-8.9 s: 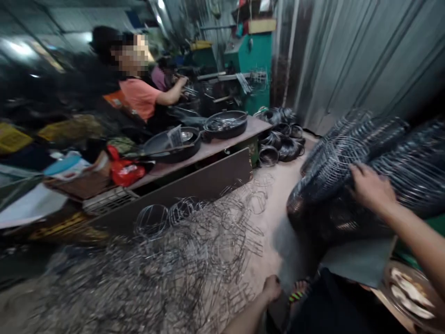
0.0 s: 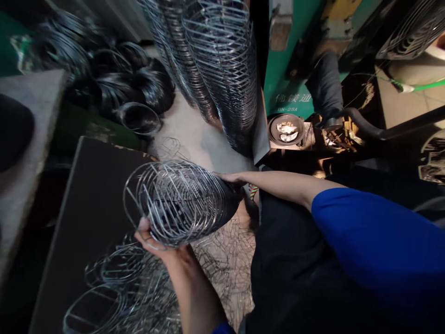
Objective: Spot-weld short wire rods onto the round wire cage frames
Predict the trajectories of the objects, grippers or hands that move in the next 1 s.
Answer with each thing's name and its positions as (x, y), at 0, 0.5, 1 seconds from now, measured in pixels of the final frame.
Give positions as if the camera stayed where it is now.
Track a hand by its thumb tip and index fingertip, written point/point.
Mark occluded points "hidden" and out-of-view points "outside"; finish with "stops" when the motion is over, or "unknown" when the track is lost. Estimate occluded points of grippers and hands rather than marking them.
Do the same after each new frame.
tall stack of nested wire cage frames: (184, 200) (191, 200) (198, 199)

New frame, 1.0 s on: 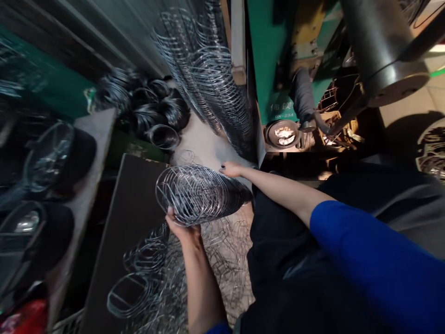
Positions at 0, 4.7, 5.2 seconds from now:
tall stack of nested wire cage frames: (198, 194) (210, 191) (210, 191)
right hand: (217, 171)/(222, 172) (442, 197)/(428, 189) outside

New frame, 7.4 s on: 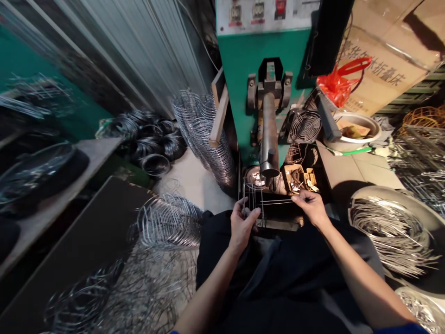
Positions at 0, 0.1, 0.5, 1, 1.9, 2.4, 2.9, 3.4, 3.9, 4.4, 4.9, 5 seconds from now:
round wire cage frame: (253, 204) (253, 204) (255, 199) (256, 195) (255, 190) (259, 186) (265, 187) (260, 188) (262, 200) (253, 206) (255, 201) (256, 199)
short curved wire rods: (274, 200) (274, 199) (275, 195) (275, 192) (277, 189) (283, 187) hidden hidden hidden (277, 194) (276, 189) (276, 188)
short curved wire rods: hidden hidden hidden hidden hidden hidden hidden hidden outside (283, 205) (281, 201) (281, 200)
left hand: (258, 209)/(247, 199) (258, 208)/(248, 197) (260, 201)/(250, 192) (261, 197)/(252, 189) (262, 192)/(253, 185) (265, 192)/(255, 186) (271, 194)/(260, 190) (271, 197)/(258, 191) (268, 208)/(256, 196) (258, 212)/(248, 202) (260, 206)/(250, 198) (260, 205)/(250, 197)
right hand: (292, 197)/(306, 205) (292, 195)/(305, 203) (293, 189)/(306, 198) (295, 186)/(307, 195) (296, 183)/(309, 192) (311, 183)/(313, 186) (354, 210)/(359, 214) (371, 217)/(376, 220) (424, 195)/(431, 209) (304, 192)/(315, 203) (299, 187)/(309, 196) (299, 185)/(310, 195)

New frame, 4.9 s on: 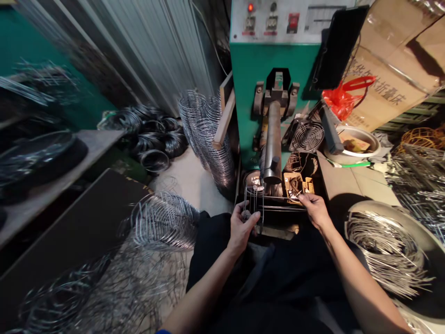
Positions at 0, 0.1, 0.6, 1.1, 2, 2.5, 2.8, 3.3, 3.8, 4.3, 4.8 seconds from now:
round wire cage frame: (254, 207) (254, 205) (256, 205) (256, 201) (256, 229) (247, 244) (250, 238) (252, 216) (255, 208) (256, 206) (257, 203)
short curved wire rods: (275, 197) (276, 196) (277, 195) (278, 194) (286, 206) (277, 228) (275, 227) (274, 208) (275, 203) (275, 201) (276, 198)
short curved wire rods: (280, 209) (280, 207) (282, 206) (282, 204) (296, 254) (277, 244) (276, 238) (276, 216) hidden hidden hidden
left hand: (258, 213)/(248, 203) (259, 211)/(249, 202) (260, 210)/(251, 201) (261, 208)/(251, 200) (240, 248)/(245, 225) (250, 253)/(244, 237) (253, 243)/(246, 226) (258, 225)/(245, 204) (261, 218)/(248, 197) (261, 215)/(249, 195) (263, 210)/(250, 191)
right hand: (298, 196)/(308, 206) (298, 195)/(308, 205) (301, 193)/(310, 203) (301, 192)/(312, 203) (309, 215)/(309, 208) (298, 226)/(296, 234) (294, 225)/(294, 232) (290, 201)/(303, 209) (287, 197)/(302, 203) (287, 194)/(303, 199) (287, 190)/(301, 197)

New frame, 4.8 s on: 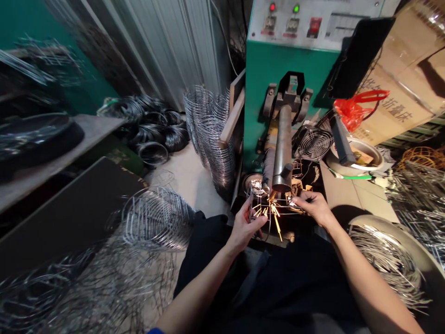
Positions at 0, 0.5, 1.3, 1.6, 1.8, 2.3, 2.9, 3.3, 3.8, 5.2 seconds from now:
round wire cage frame: (260, 209) (260, 212) (259, 202) (260, 199) (260, 202) (279, 303) (276, 302) (273, 298) stops
short curved wire rods: (280, 205) (280, 211) (277, 203) (279, 200) (279, 202) (257, 253) (252, 244) (245, 244) stops
short curved wire rods: hidden hidden hidden hidden hidden (287, 236) (308, 261) (303, 254) (303, 252) (306, 251)
left hand: (266, 217)/(252, 195) (266, 218)/(252, 198) (266, 207)/(254, 191) (266, 205)/(253, 188) (267, 205)/(256, 188) (254, 260)/(248, 234) (266, 219)/(270, 211) (259, 209)/(262, 209) (255, 206)/(257, 211) (256, 205)/(257, 213)
right hand: (292, 198)/(306, 206) (299, 209)/(303, 217) (290, 199)/(300, 208) (290, 197)/(300, 206) (295, 199)/(300, 203) (297, 236)/(297, 246) (298, 223)/(289, 213) (289, 213)/(282, 207) (286, 209)/(283, 206) (287, 208)/(282, 205)

